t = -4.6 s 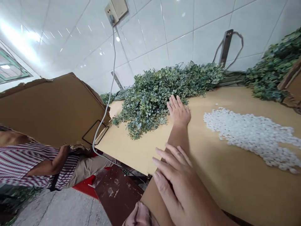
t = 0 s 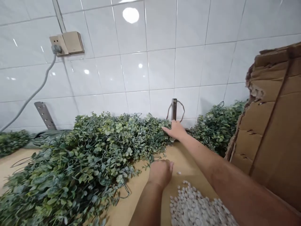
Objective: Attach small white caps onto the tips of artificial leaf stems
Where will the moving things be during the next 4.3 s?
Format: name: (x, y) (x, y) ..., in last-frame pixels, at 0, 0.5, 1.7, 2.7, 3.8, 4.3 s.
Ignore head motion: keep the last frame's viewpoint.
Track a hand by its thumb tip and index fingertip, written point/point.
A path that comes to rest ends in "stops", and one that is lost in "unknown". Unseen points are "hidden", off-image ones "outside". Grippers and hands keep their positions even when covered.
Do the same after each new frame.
right hand: (163, 127)/(168, 123) (182, 110)/(182, 112) unknown

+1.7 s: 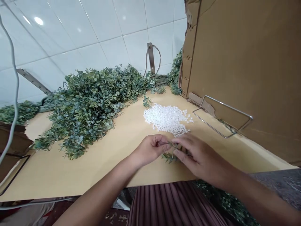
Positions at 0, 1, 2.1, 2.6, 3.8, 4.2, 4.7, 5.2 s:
green artificial leaf sprig: (172, 153) (173, 150) (173, 151) (165, 153) (164, 154) (164, 158) (165, 160) (166, 155)
small white cap: hidden hidden hidden hidden (159, 142) (162, 145) (164, 147) (168, 139)
left hand: (174, 148)/(168, 150) (148, 133)/(150, 135) (159, 130)/(156, 131) (162, 139)/(160, 138) (163, 143)/(161, 142) (165, 145)/(162, 144) (169, 147)/(165, 147) (159, 154)/(160, 145)
right hand: (179, 149)/(176, 146) (176, 142)/(172, 143) (174, 146)/(174, 150) (165, 145)/(163, 147) (166, 148)/(165, 150) (166, 150)/(167, 155) (167, 150)/(168, 154) (169, 141)/(171, 145)

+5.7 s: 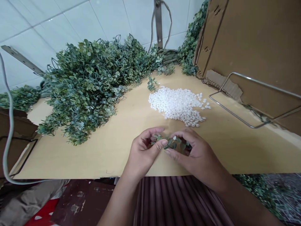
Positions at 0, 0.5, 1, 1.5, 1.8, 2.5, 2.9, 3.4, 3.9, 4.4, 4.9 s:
green artificial leaf sprig: (170, 143) (172, 140) (176, 135) (184, 143) (189, 138) (193, 141) (190, 146) (179, 151) (176, 152) (178, 151) (181, 154)
small white cap: (174, 138) (177, 142) (190, 130) (205, 125) (204, 125) (202, 128) (197, 131) (189, 140) (186, 141) (190, 142) (192, 139)
small white cap: hidden hidden hidden hidden hidden hidden hidden (166, 131) (167, 132) (168, 138) (170, 133)
left hand: (170, 142)/(165, 133) (164, 136)/(159, 129) (164, 137)/(160, 130) (156, 140)/(161, 138) (155, 124)/(161, 126) (160, 115)/(163, 115) (177, 126)/(171, 122) (172, 133)/(169, 127) (169, 136)/(169, 133) (174, 140)/(171, 135) (173, 134)/(171, 132)
right hand: (169, 147)/(173, 141) (169, 143)/(168, 143) (179, 131)/(179, 134) (192, 125)/(190, 130) (190, 124)/(188, 130) (190, 126)/(184, 131) (180, 131)/(181, 134) (171, 137)/(178, 152) (167, 143)/(173, 150) (175, 136)/(180, 152) (175, 135)/(175, 149)

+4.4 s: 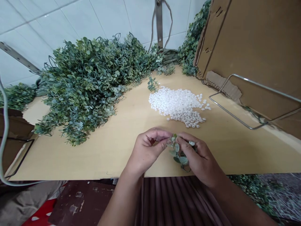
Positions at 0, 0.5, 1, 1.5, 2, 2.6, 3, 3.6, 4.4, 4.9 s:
green artificial leaf sprig: (180, 153) (183, 155) (185, 157) (187, 156) (183, 158) (181, 159) (181, 158) (179, 150) (178, 163) (178, 163)
small white cap: (192, 143) (194, 140) (194, 139) (195, 139) (192, 141) (191, 143) (192, 143) (190, 140) (179, 191) (172, 187)
small white cap: (170, 139) (172, 134) (172, 135) hidden hidden hidden hidden hidden (181, 179) (178, 176)
left hand: (176, 141)/(173, 136) (175, 135)/(172, 133) (176, 137)/(173, 132) (177, 138)/(173, 134) (178, 141)/(173, 139) (177, 141)/(173, 142) (179, 142)/(173, 143) (169, 140)/(166, 132) (169, 141)/(168, 137) (170, 136)/(170, 134)
right hand: (176, 138)/(182, 153) (177, 136)/(177, 150) (175, 138)/(182, 153) (176, 138)/(181, 149) (174, 142)/(179, 156) (173, 142)/(177, 156) (174, 142)/(177, 156) (171, 135)/(175, 148) (166, 141)/(163, 133) (169, 141)/(169, 146)

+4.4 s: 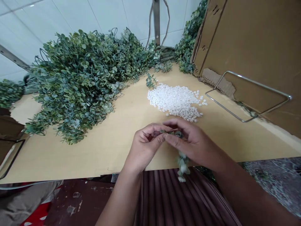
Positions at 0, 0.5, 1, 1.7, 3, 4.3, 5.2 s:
green artificial leaf sprig: (180, 154) (179, 154) (194, 154) (188, 152) (179, 154) (179, 155) (181, 161)
small white cap: (182, 179) (175, 177) (192, 177) (189, 177) (173, 176) (173, 174) (176, 185)
small white cap: (183, 168) (180, 167) (197, 166) (188, 161) (167, 154) (166, 149) (167, 152)
small white cap: hidden hidden hidden (171, 123) (171, 127) (172, 130) (176, 133)
left hand: (171, 134)/(170, 130) (171, 129)/(171, 128) (165, 115)/(169, 115) (175, 126)/(172, 121) (170, 129)/(173, 126) (170, 132)/(174, 129) (183, 133)/(176, 134)
right hand: (167, 134)/(164, 127) (170, 134)/(170, 139) (187, 127)/(186, 136) (177, 126)/(181, 137) (175, 133)/(176, 139) (177, 134)/(178, 143) (178, 135)/(177, 146)

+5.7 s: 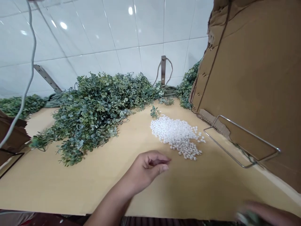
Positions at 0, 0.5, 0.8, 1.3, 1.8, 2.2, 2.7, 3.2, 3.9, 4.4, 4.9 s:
green artificial leaf sprig: (155, 112) (155, 112) (155, 113) (151, 110) (156, 156) (162, 166) (166, 167) (167, 169) (167, 165) (167, 169) (171, 168)
left hand: (172, 169)/(170, 164) (158, 159)/(163, 161) (152, 154)/(157, 159) (147, 141)/(146, 131) (151, 154)/(148, 159) (162, 162)/(156, 160) (166, 161)/(162, 163) (163, 159)/(161, 157) (166, 160)/(161, 157) (170, 164)/(166, 161) (168, 160)/(164, 165)

